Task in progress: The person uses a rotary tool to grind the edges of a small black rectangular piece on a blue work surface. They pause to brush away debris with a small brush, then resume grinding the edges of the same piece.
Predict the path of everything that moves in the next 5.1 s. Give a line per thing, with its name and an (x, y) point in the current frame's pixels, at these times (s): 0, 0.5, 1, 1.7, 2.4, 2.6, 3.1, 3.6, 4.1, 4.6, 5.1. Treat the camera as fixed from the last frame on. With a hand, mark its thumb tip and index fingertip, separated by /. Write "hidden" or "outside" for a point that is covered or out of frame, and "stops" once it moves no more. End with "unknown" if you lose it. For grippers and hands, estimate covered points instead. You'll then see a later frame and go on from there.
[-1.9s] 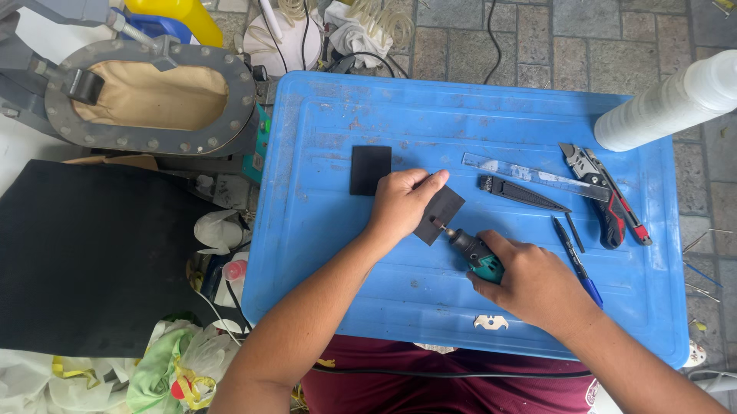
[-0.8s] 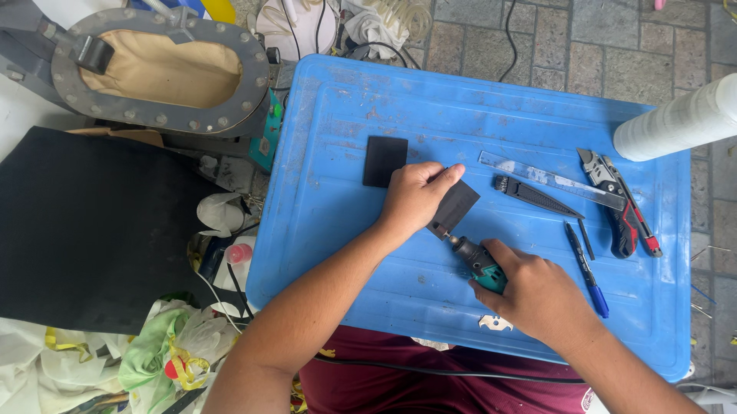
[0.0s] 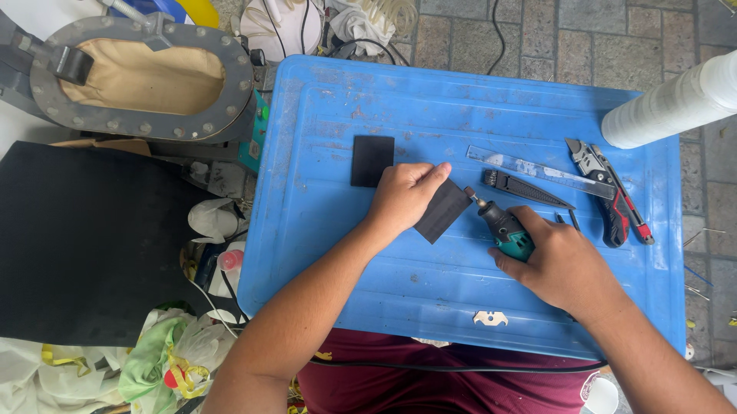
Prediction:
teal and black rotary tool: (508, 233) (502, 235) (500, 235) (492, 246) (477, 260) (479, 257) (476, 259) (472, 269) (503, 235) (496, 235) (488, 246)
right hand: (492, 258)/(510, 221) (487, 258)/(506, 220) (487, 260)/(501, 220) (477, 266)/(491, 229) (468, 282)/(475, 237) (464, 279)/(476, 236) (463, 282)/(474, 237) (466, 292)/(472, 242) (490, 258)/(505, 219) (482, 261)/(497, 221) (477, 268)/(490, 232)

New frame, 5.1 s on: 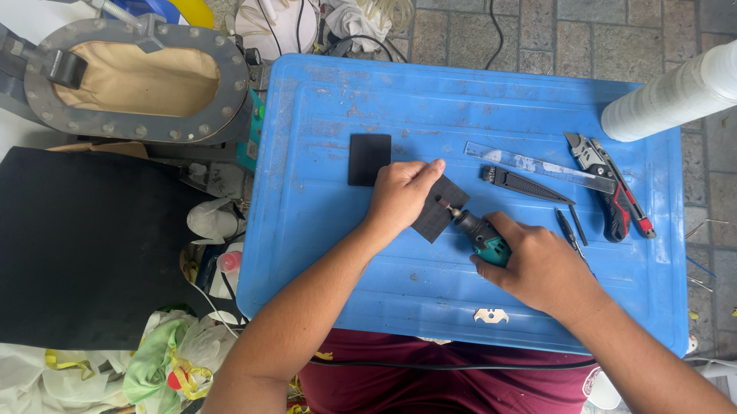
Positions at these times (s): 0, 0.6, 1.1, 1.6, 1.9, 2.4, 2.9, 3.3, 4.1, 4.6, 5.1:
teal and black rotary tool: (487, 241) (492, 234) (481, 248) (476, 256) (473, 256) (475, 253) (479, 265) (471, 266) (497, 228) (479, 247) (474, 254)
right hand: (476, 264)/(489, 227) (477, 259)/(491, 217) (470, 271)/(484, 237) (466, 277)/(473, 231) (464, 279)/(471, 230) (463, 275)/(473, 234) (466, 288)/(473, 238) (467, 291)/(469, 241) (480, 252)/(500, 216) (472, 269)/(481, 225) (466, 276)/(473, 227)

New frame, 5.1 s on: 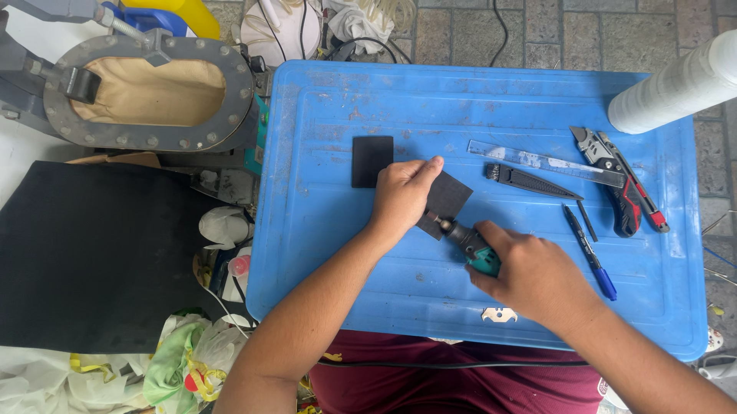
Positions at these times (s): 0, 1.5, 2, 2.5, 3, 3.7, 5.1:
teal and black rotary tool: (479, 253) (515, 239) (513, 239) (510, 239) (496, 257) (489, 261) (511, 231)
left hand: (440, 159)/(421, 195) (462, 174)/(424, 198) (462, 174)/(426, 200) (457, 171)/(427, 197) (458, 171)/(429, 198) (455, 167)/(438, 191) (453, 166)/(430, 195)
right hand: (471, 276)/(477, 226) (506, 265)/(520, 223) (500, 264)/(518, 220) (497, 265)/(512, 222) (487, 279)/(496, 232) (484, 285)/(491, 235) (495, 257)/(514, 216)

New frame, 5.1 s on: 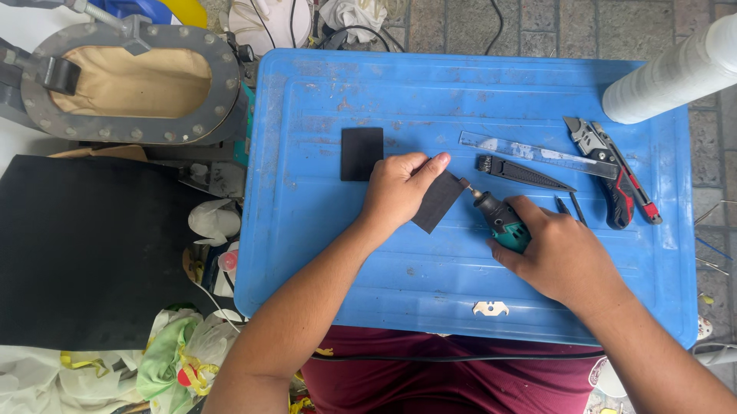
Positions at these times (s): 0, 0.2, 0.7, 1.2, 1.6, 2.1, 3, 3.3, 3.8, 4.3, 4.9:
teal and black rotary tool: (506, 224) (504, 223) (486, 239) (486, 240) (476, 252) (504, 235) (481, 235) (491, 224) (469, 252) (468, 254) (575, 270)
left hand: (446, 158)/(424, 187) (446, 158)/(422, 189) (444, 157)/(424, 187) (440, 155)/(419, 187) (438, 152)/(417, 184) (438, 152)/(421, 181) (437, 155)/(419, 188) (436, 154)/(417, 188) (433, 152)/(417, 188) (432, 153)/(415, 188) (428, 210)/(424, 165)
right hand: (489, 250)/(508, 208) (493, 249)/(508, 205) (475, 263)/(487, 222) (473, 265)/(488, 226) (465, 274)/(476, 232) (487, 260)/(504, 218) (470, 258)/(485, 221) (476, 249)/(496, 211) (463, 273)/(470, 224) (462, 278)/(467, 231) (542, 282)/(558, 251)

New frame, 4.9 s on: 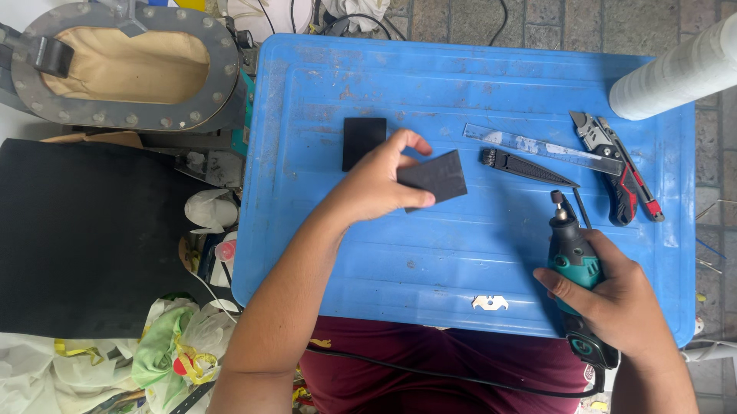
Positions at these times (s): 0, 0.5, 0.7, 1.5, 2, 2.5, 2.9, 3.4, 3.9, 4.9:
teal and black rotary tool: (575, 267) (561, 260) (547, 250) (495, 225) (495, 223) (490, 226) (485, 231) (478, 238) (469, 250) (495, 242)
small black rectangular piece: (434, 179) (422, 184) (425, 169) (420, 191) (419, 192) (420, 192) (421, 190) stops
left hand: (428, 203)/(425, 157) (430, 187)/(424, 149) (434, 154)/(426, 151) (442, 154)/(422, 171) (441, 155)/(425, 173) (442, 151)/(417, 175) (440, 151)/(419, 175) (437, 148)/(417, 175) (438, 147)/(419, 172) (440, 146)/(423, 169)
right hand: (541, 278)/(558, 247) (530, 278)/(555, 228) (526, 272)/(541, 221) (476, 248)/(495, 198) (476, 246)/(494, 195) (472, 250)/(487, 200) (467, 256)/(483, 201) (462, 262)/(473, 209) (454, 274)/(462, 215) (477, 268)/(490, 214)

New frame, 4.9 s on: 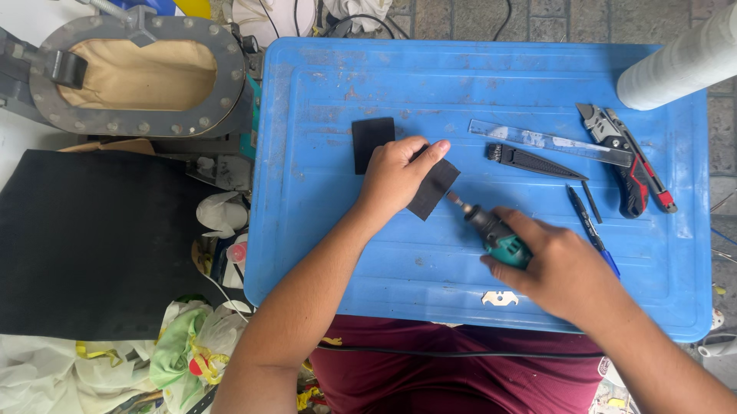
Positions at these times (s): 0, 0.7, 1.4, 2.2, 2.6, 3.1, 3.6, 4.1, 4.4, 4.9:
teal and black rotary tool: (503, 241) (503, 217) (484, 244) (471, 266) (509, 218) (501, 223) (478, 257) (477, 264) (512, 224) (503, 220)
small black rectangular piece: (431, 186) (431, 195) (430, 192) (431, 191) (432, 200) (432, 199) (432, 196) (435, 195) (432, 200) (430, 202)
left hand: (447, 146)/(430, 169) (444, 147)/(423, 179) (441, 144)/(415, 177) (441, 144)/(413, 179) stops
right hand: (485, 268)/(498, 213) (487, 244)/(503, 190) (471, 272)/(477, 217) (462, 290)/(459, 230) (494, 246)/(505, 192) (486, 251)/(498, 196) (467, 282)/(468, 224) (469, 292)/(465, 231) (495, 251)/(508, 197) (486, 247)/(499, 192)

